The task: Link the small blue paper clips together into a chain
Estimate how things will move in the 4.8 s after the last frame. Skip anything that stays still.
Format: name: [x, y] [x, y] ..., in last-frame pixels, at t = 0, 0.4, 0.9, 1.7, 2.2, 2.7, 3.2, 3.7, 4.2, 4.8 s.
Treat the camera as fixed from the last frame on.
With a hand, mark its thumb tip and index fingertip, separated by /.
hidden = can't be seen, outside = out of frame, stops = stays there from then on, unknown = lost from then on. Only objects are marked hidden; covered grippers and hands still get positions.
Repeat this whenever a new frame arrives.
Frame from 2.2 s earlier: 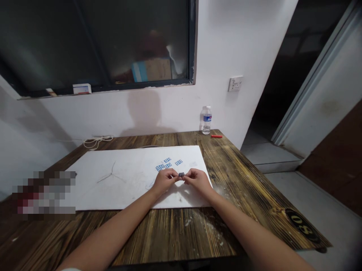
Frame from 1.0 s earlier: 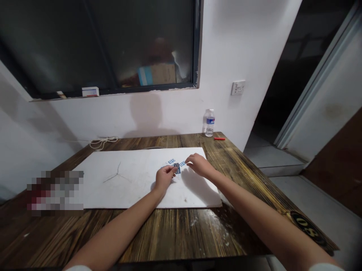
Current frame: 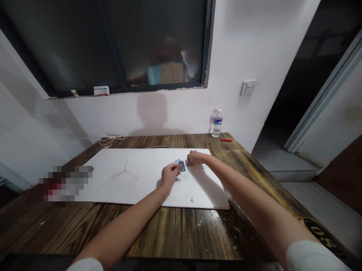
right hand: [191, 167]/[189, 163] [191, 164]/[189, 163] [189, 159]/[190, 161] [187, 170]/[188, 173] [206, 159]/[205, 159] [206, 166]/[205, 167] [206, 167]/[206, 168] [207, 167]/[206, 168] [205, 168]/[204, 169] [203, 167]/[205, 168]

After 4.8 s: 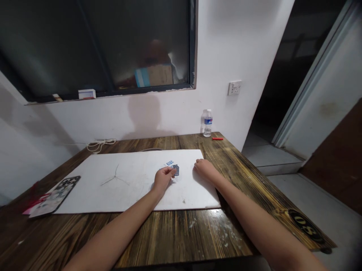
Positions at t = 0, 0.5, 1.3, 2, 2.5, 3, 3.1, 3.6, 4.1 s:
bunch of blue clips: [176, 170] [176, 170] [175, 170] [177, 170] [178, 171] [187, 162] [190, 160] [190, 162] [189, 163]
small blue striped clip: hidden [193, 166] [179, 168] hidden hidden hidden hidden hidden hidden
left hand: [177, 169]/[175, 172] [177, 170]/[175, 173] [176, 169]/[175, 173] [177, 170]/[175, 174] [178, 172]/[176, 174] [175, 171]/[176, 168] [179, 175]/[179, 171] [181, 181]/[180, 182] [175, 170]/[176, 173]
right hand: [195, 168]/[198, 169] [196, 167]/[197, 168] [180, 172]/[181, 171] [180, 173]/[182, 172] [179, 174]/[183, 174] [186, 163]/[190, 166] [188, 161]/[192, 164] [189, 164]/[192, 166] [188, 164]/[192, 166]

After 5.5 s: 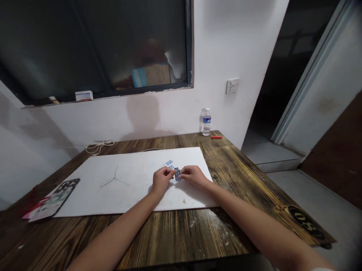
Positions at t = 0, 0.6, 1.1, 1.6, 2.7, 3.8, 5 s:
bunch of blue clips: [178, 173] [187, 162] [187, 164] [184, 167] [177, 171] [184, 165] [177, 174]
left hand: [176, 170]/[173, 175] [177, 177]/[179, 174] [178, 182]/[180, 180] [176, 174]/[178, 176] [176, 173]/[174, 172] [178, 180]/[177, 180] [175, 173]/[175, 170]
right hand: [179, 177]/[180, 177] [187, 164]/[190, 166] [187, 165]/[189, 167] [184, 170]/[186, 171] [177, 174]/[180, 176] [184, 168]/[186, 169] [178, 176]/[180, 177]

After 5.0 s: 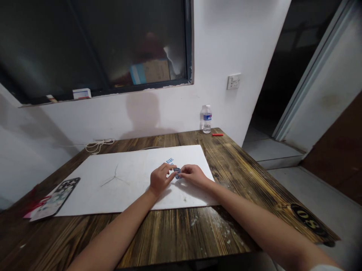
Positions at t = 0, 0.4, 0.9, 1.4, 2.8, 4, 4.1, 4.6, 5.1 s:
bunch of blue clips: [178, 172] [188, 160] [188, 162] [187, 162] stops
small blue striped clip: hidden [174, 179] [174, 181] hidden [174, 175] [178, 170] [177, 169] stops
left hand: [176, 172]/[176, 169] [180, 180]/[180, 177] [178, 183]/[178, 184] unknown
right hand: [179, 175]/[181, 175] [187, 162]/[190, 163] [188, 164]/[191, 164] [187, 164]/[190, 165] [188, 164]/[189, 165] stops

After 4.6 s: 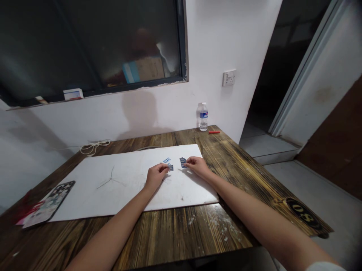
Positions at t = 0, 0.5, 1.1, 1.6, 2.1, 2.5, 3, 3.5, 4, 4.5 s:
bunch of blue clips: [183, 163] [182, 163] [176, 168] [175, 171] [178, 167] stops
right hand: [184, 164]/[186, 165] [183, 166]/[185, 166] [178, 170]/[180, 171] [176, 174]/[178, 174] [179, 169]/[181, 170] stops

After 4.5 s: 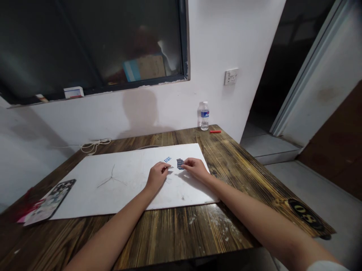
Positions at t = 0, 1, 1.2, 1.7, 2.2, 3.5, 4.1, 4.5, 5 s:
left hand: [166, 169]/[171, 167] [168, 166]/[168, 162] [170, 167]/[169, 165] [173, 170]/[173, 170] [174, 171]/[172, 172] [171, 171]/[168, 165] stops

